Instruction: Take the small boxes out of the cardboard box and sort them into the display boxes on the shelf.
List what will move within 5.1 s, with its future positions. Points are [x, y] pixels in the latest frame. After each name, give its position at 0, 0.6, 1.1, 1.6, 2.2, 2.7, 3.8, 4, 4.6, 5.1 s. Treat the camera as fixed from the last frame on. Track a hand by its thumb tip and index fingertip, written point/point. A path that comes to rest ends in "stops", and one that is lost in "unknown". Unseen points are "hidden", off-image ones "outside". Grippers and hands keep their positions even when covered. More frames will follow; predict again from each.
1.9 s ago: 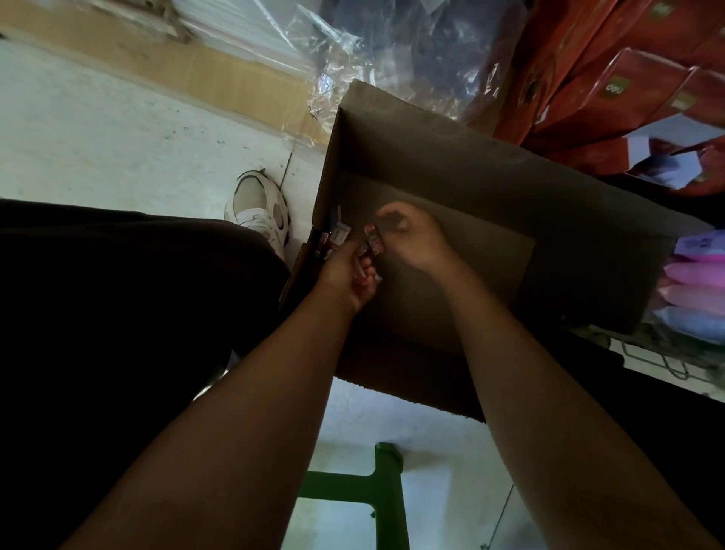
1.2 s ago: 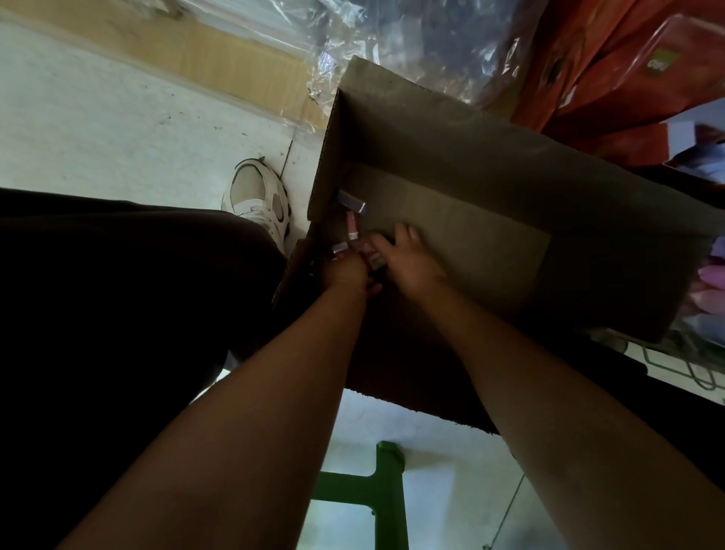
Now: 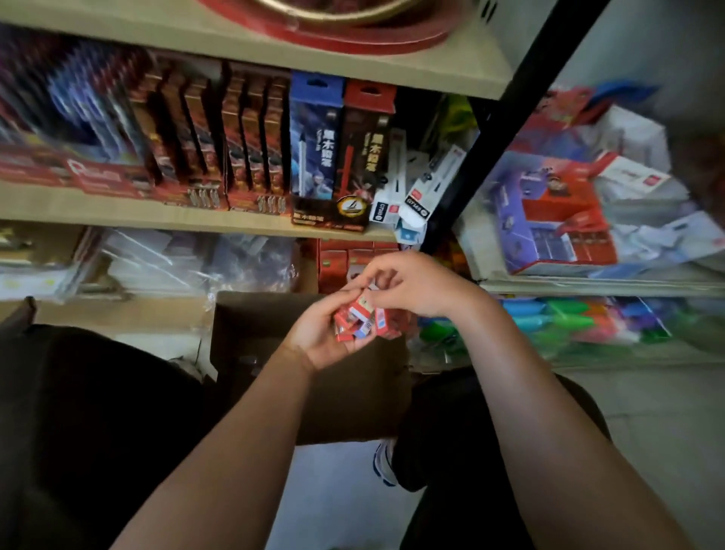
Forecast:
handful of small red and purple boxes: [356, 319] [412, 289] [421, 284] [485, 257] [542, 193] [530, 189] [532, 195] [528, 197] [530, 207] [542, 223]
small red eraser box: hidden hidden [421, 241] [530, 209] [566, 130] [518, 125] hidden hidden hidden hidden
small orange-red eraser box: hidden hidden hidden hidden hidden hidden [564, 160] [592, 157] [612, 172] [609, 236]
left hand: [361, 294]/[378, 284] [418, 259]/[432, 267] [434, 251]/[444, 252] [503, 234]/[501, 229] [565, 169]/[547, 150] [552, 162]/[519, 150] [553, 158]/[548, 156] [551, 164]/[547, 166] [551, 177]/[543, 176] [573, 195]/[554, 187]
right hand: [365, 297]/[358, 287] [403, 234]/[412, 250] [422, 192]/[437, 235] [576, 158]/[533, 187] [573, 132]/[581, 106] [530, 112]/[523, 107] [565, 181]/[552, 151] [590, 171]/[575, 138] [594, 179]/[599, 177] [625, 212]/[613, 215]

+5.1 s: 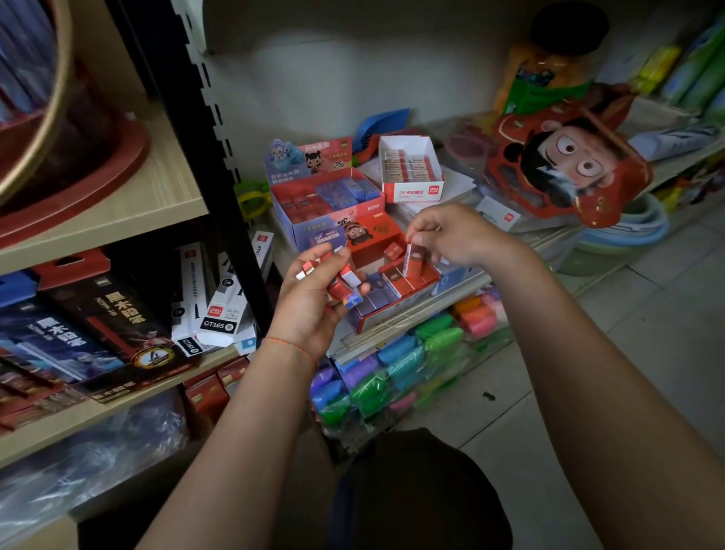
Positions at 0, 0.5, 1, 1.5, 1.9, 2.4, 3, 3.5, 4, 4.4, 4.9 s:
handful of small red and purple boxes: [343, 285] [346, 284] [342, 281] [340, 281] [326, 283] [324, 283] [326, 277] [313, 281] [327, 278] [330, 288] [311, 255]
small pink and white eraser: hidden hidden hidden [345, 247] hidden hidden hidden [408, 274] [394, 248] [375, 245] [358, 173]
small purple eraser box: hidden hidden hidden hidden [344, 288] [384, 242] [371, 279] hidden hidden hidden hidden
small red eraser box: hidden hidden hidden hidden hidden hidden hidden hidden [340, 265] [353, 262] [333, 185]
left hand: [350, 250]/[339, 245] [350, 252]/[340, 248] [343, 250]/[341, 249] [341, 246]/[357, 245] [338, 251]/[330, 239] [334, 255]/[317, 246] [364, 282]/[335, 277] [348, 280]/[324, 278] [332, 252]/[345, 247] [340, 254]/[356, 259] [328, 237]/[306, 213]
right hand: [414, 235]/[406, 242] [407, 235]/[401, 226] [384, 251]/[387, 256] [342, 260]/[337, 241] [336, 281]/[345, 258] [367, 243]/[376, 237] [373, 284]/[382, 272] [373, 247]/[373, 263] [364, 237]/[357, 239] [337, 265]/[348, 246] [322, 174]/[338, 165]

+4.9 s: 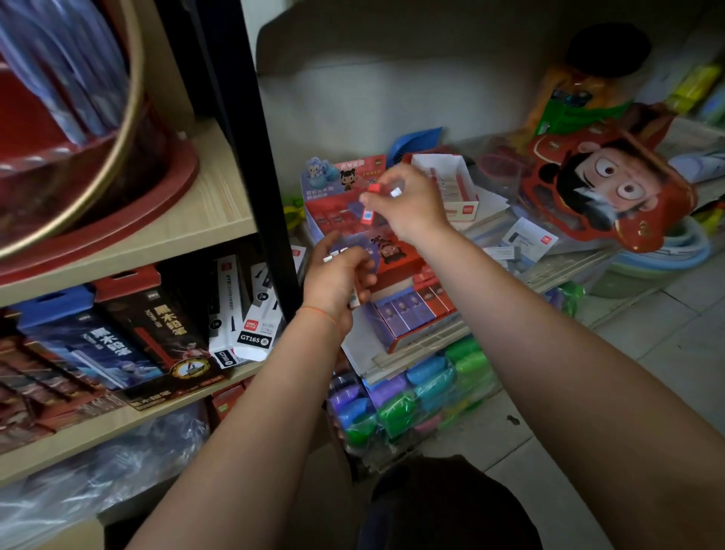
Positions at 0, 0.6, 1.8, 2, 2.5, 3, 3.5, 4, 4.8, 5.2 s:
handful of small red and purple boxes: [346, 272] [349, 275] [350, 265] [348, 270] [354, 273] [365, 268] [365, 268] [362, 271] [338, 288] hidden
small pink and white eraser: [395, 193] hidden hidden hidden hidden hidden [430, 261] hidden hidden hidden
small red eraser box: [370, 204] [344, 195] hidden hidden hidden hidden hidden hidden hidden hidden
small red eraser box: hidden hidden [361, 266] [359, 263] [423, 242] [406, 266] hidden hidden hidden hidden
small orange-red eraser box: hidden hidden hidden hidden hidden [381, 271] [400, 277] [418, 252] [379, 281] hidden
left hand: [365, 256]/[343, 231] [355, 244]/[345, 225] [330, 226]/[362, 222] [336, 237]/[366, 229] [364, 262]/[376, 261] [378, 271]/[383, 258] [394, 274]/[392, 267] [372, 277]/[370, 285] [364, 292]/[364, 300] [357, 278]/[363, 281]
right hand: [360, 193]/[376, 184] [340, 200]/[341, 193] [344, 212]/[356, 223] [360, 284]/[362, 259] [415, 250]/[418, 249] [408, 277]/[406, 271] [396, 269]/[391, 258] [420, 260]/[418, 246] [388, 271]/[378, 270] [392, 258]/[382, 253]

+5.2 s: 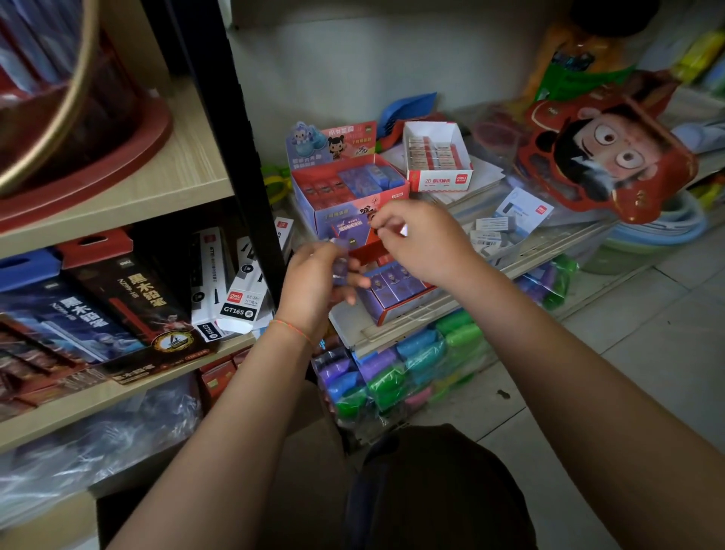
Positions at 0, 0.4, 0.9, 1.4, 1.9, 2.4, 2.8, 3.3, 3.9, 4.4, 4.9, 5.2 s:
small pink and white eraser: hidden hidden hidden hidden hidden [424, 231] [485, 212] [501, 158] [448, 253] [382, 371] [322, 365] [318, 366]
small purple eraser box: [340, 263] [374, 231] [416, 228] [401, 247] [401, 247] [401, 247] hidden hidden hidden hidden hidden hidden
small orange-red eraser box: hidden hidden [363, 236] [357, 231] [379, 231] hidden hidden hidden hidden hidden hidden hidden
white display box of erasers: [436, 156] [436, 156] [436, 156] [436, 156] [436, 156] [436, 156] [436, 156] [440, 157] [437, 197] [307, 391] [292, 431] [285, 432]
left hand: [345, 249]/[352, 251] [351, 232]/[363, 246] [363, 241]/[359, 207] [359, 238]/[348, 229] [352, 250]/[346, 243] [355, 235]/[362, 233] [412, 205]/[413, 196] [414, 176]/[419, 171] [413, 242]/[402, 199] [286, 389]/[286, 377] [277, 432]/[269, 403] [267, 437]/[257, 403]
right hand: [382, 227]/[371, 223] [385, 225]/[380, 224] [401, 235]/[407, 235] [408, 229]/[401, 220] [376, 233]/[376, 229] [425, 223]/[396, 200] [472, 198]/[469, 180] [486, 170]/[488, 171] [459, 223]/[451, 228] [377, 339]/[379, 340] [317, 380]/[324, 353] [318, 380]/[327, 359]

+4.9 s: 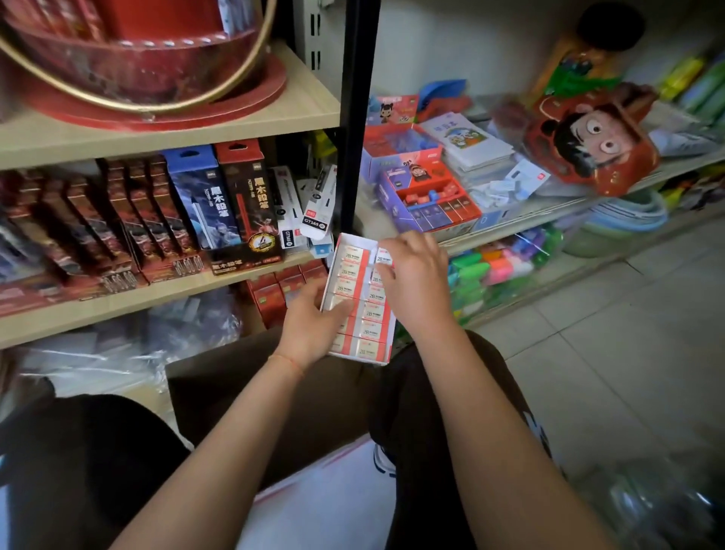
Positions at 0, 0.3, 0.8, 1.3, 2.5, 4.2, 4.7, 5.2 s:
white display box of erasers: [360, 299] [358, 297] [362, 296] [368, 298] [470, 133] stops
handful of small eraser boxes: hidden hidden hidden hidden hidden [259, 445] [250, 429] [246, 426]
left hand: [352, 296]/[344, 281] [348, 296]/[338, 278] [350, 295]/[340, 277] [353, 295]/[345, 280] [424, 164]/[424, 157] [243, 431]/[251, 428] [242, 414]/[252, 409] [243, 411]/[241, 407]
right hand: [380, 267]/[385, 250] [379, 269]/[387, 254] [397, 254]/[395, 254] [396, 255]/[399, 250] [479, 162]/[476, 161] [274, 431]/[266, 414] [249, 417]/[244, 405] [270, 421]/[268, 413]

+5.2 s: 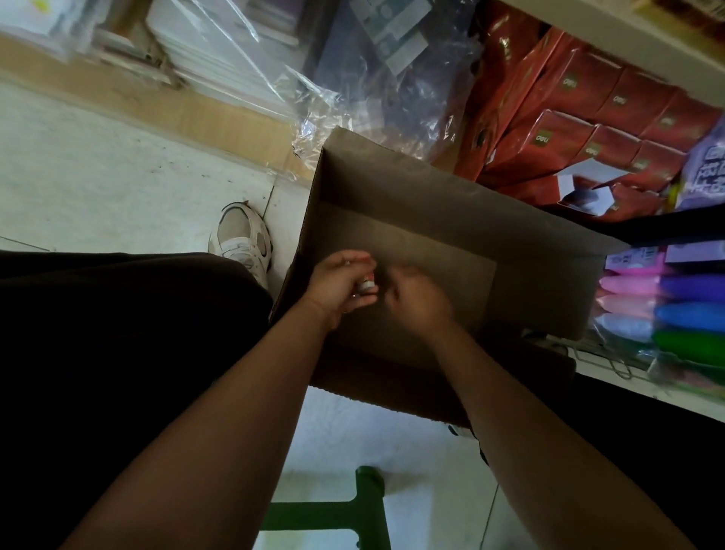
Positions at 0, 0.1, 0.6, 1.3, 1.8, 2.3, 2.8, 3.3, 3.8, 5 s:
handful of small eraser boxes: [365, 284] [358, 252] [336, 270] [347, 301] [373, 299] [392, 302] [428, 281] outside hidden hidden
small red and white eraser box: hidden hidden [375, 277] [393, 270] [409, 257] hidden hidden hidden hidden hidden
small pink and white eraser: hidden hidden hidden [468, 306] [473, 310] [480, 316] [489, 323] hidden hidden hidden
left hand: [374, 264]/[373, 257] [374, 255]/[371, 248] [354, 271]/[353, 264] [351, 280]/[352, 283] [375, 270]/[385, 282] [394, 274]/[400, 287] [432, 237]/[450, 258] outside unknown
right hand: [388, 293]/[387, 277] [350, 309]/[345, 295] [415, 306]/[396, 286] [408, 289]/[403, 265] [407, 269]/[415, 267] [468, 308]/[463, 291] [448, 268]/[447, 283] outside unknown

